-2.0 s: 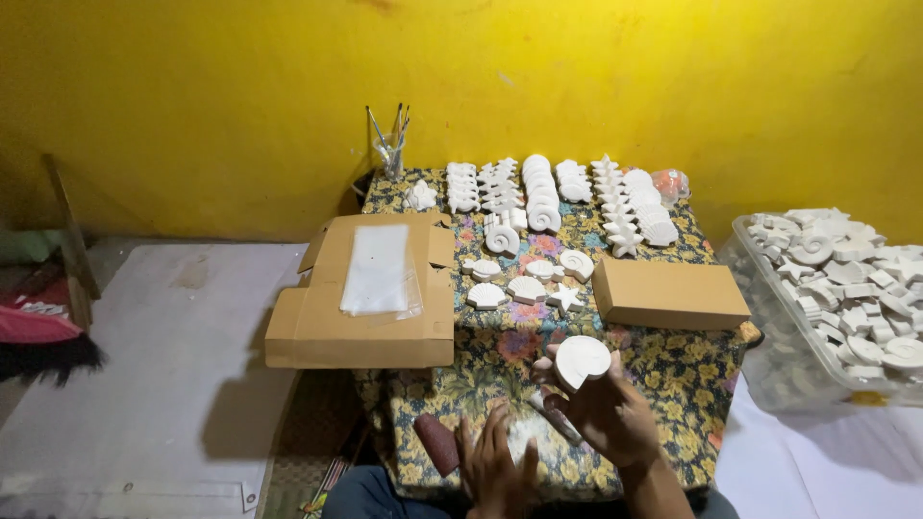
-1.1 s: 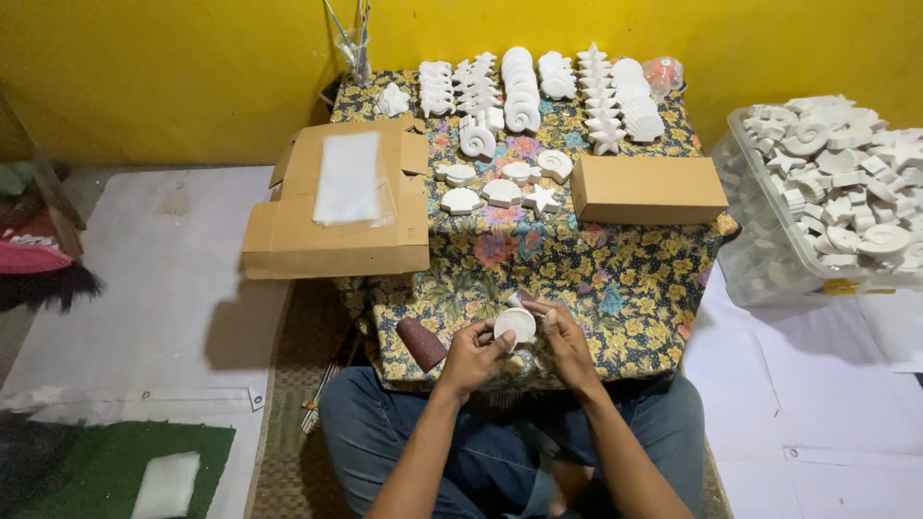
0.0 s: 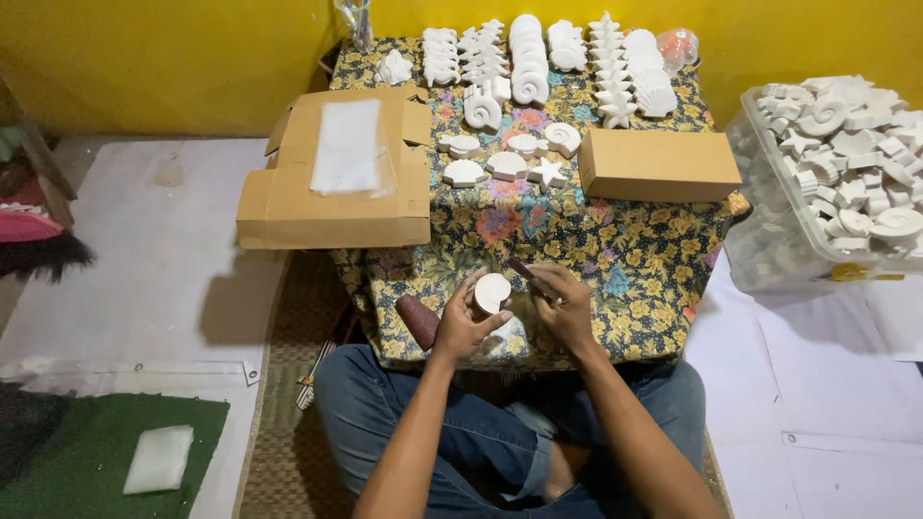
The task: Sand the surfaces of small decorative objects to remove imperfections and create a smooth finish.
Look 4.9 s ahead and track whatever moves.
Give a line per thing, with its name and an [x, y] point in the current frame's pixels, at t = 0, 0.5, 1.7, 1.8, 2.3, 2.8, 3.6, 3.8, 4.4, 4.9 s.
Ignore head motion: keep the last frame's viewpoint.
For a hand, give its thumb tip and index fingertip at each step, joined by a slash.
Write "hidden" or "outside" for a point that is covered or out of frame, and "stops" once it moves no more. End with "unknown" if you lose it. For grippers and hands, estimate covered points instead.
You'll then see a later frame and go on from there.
worn folded sandpaper piece: [528, 275] [537, 270] [519, 285] [522, 285] [523, 276] [516, 294] [517, 282] [513, 286] stops
right hand: [532, 287]/[526, 275] [537, 281]/[532, 265] [509, 289]/[522, 257] [511, 289]/[525, 253] [514, 287]/[529, 252] [509, 312]/[519, 281] [515, 301]/[509, 283] [509, 304]/[504, 287] [507, 303]/[509, 281] [502, 303]/[498, 292]

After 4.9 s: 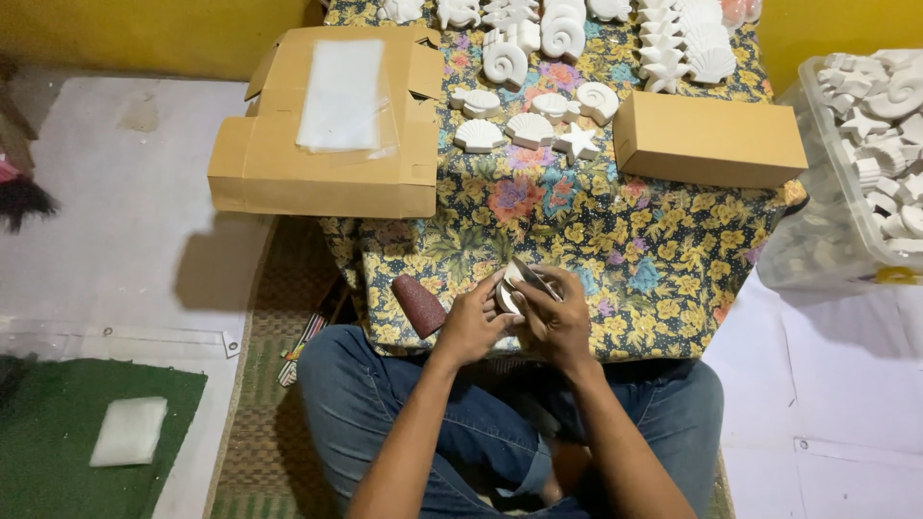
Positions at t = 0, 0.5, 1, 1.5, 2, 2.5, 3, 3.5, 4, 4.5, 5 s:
worn folded sandpaper piece: [529, 278] [532, 273] [536, 273] [537, 269] [558, 272] [547, 282] [542, 282] [545, 289] [555, 290] stops
left hand: [519, 318]/[505, 264] [524, 318]/[501, 264] [518, 312]/[507, 270] [529, 307]/[517, 267] [524, 302]/[512, 272] [513, 291]/[530, 284] [521, 296]/[518, 282] [525, 313]/[521, 275] [523, 307]/[521, 280] [523, 306]/[521, 282] [525, 306]/[519, 260]
right hand: [519, 293]/[516, 282] [521, 292]/[517, 281] [525, 293]/[529, 278] [530, 289]/[527, 273] [556, 281]/[561, 270] [542, 289]/[556, 275] [537, 292]/[550, 276] [536, 301]/[548, 287] [546, 295]/[578, 260] [533, 290]/[552, 280] [535, 293]/[552, 286]

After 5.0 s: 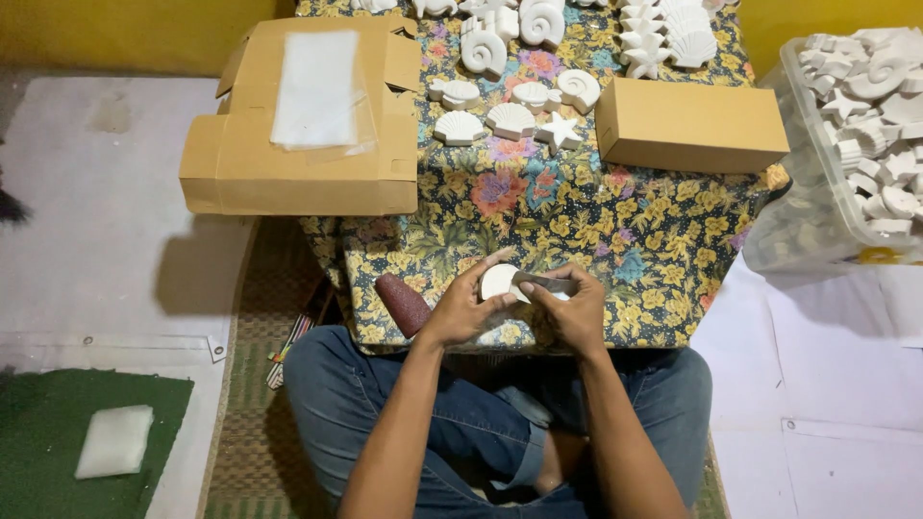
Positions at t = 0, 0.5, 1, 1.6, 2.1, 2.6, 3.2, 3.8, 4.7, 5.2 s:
worn folded sandpaper piece: [542, 283] [536, 275] [540, 277] [538, 277] [542, 278] [540, 275] [533, 275] [546, 263] [571, 260] [552, 281]
left hand: [514, 299]/[507, 252] [509, 307]/[509, 271] [513, 301]/[509, 261] [524, 311]/[515, 263] [519, 308]/[517, 263] [514, 305]/[518, 262] [514, 304]/[518, 258] [509, 291]/[502, 245] [529, 311]/[514, 271] [521, 313]/[505, 254]
right hand: [524, 286]/[541, 278] [516, 272]/[536, 271] [515, 280]/[531, 270] [512, 273]/[531, 272] [517, 276]/[544, 282] [516, 273]/[543, 279] [505, 265]/[531, 276] [555, 261]/[559, 241] [569, 256]/[561, 263] [542, 289]/[543, 274]

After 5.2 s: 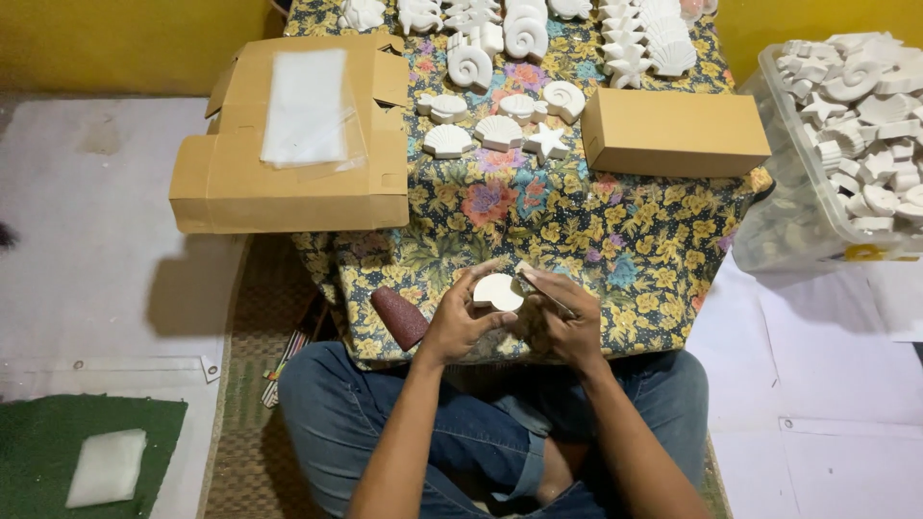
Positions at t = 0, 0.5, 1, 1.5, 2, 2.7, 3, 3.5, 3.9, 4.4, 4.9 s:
worn folded sandpaper piece: [539, 285] [534, 278] [532, 279] [529, 278] [524, 274] [522, 273] [521, 273] [522, 267] [523, 272] stops
left hand: [510, 319]/[493, 261] [507, 310]/[492, 254] [504, 307]/[490, 264] [508, 310]/[496, 267] [515, 319]/[506, 275] [520, 317]/[511, 280] [516, 312]/[505, 272] [515, 312]/[498, 263] [516, 311]/[503, 265] [507, 310]/[502, 267] [515, 314]/[506, 275]
right hand: [530, 294]/[530, 280] [537, 304]/[522, 292] [526, 308]/[513, 294] [520, 308]/[515, 290] [512, 307]/[518, 278] [508, 313]/[515, 281] [512, 307]/[511, 279] stops

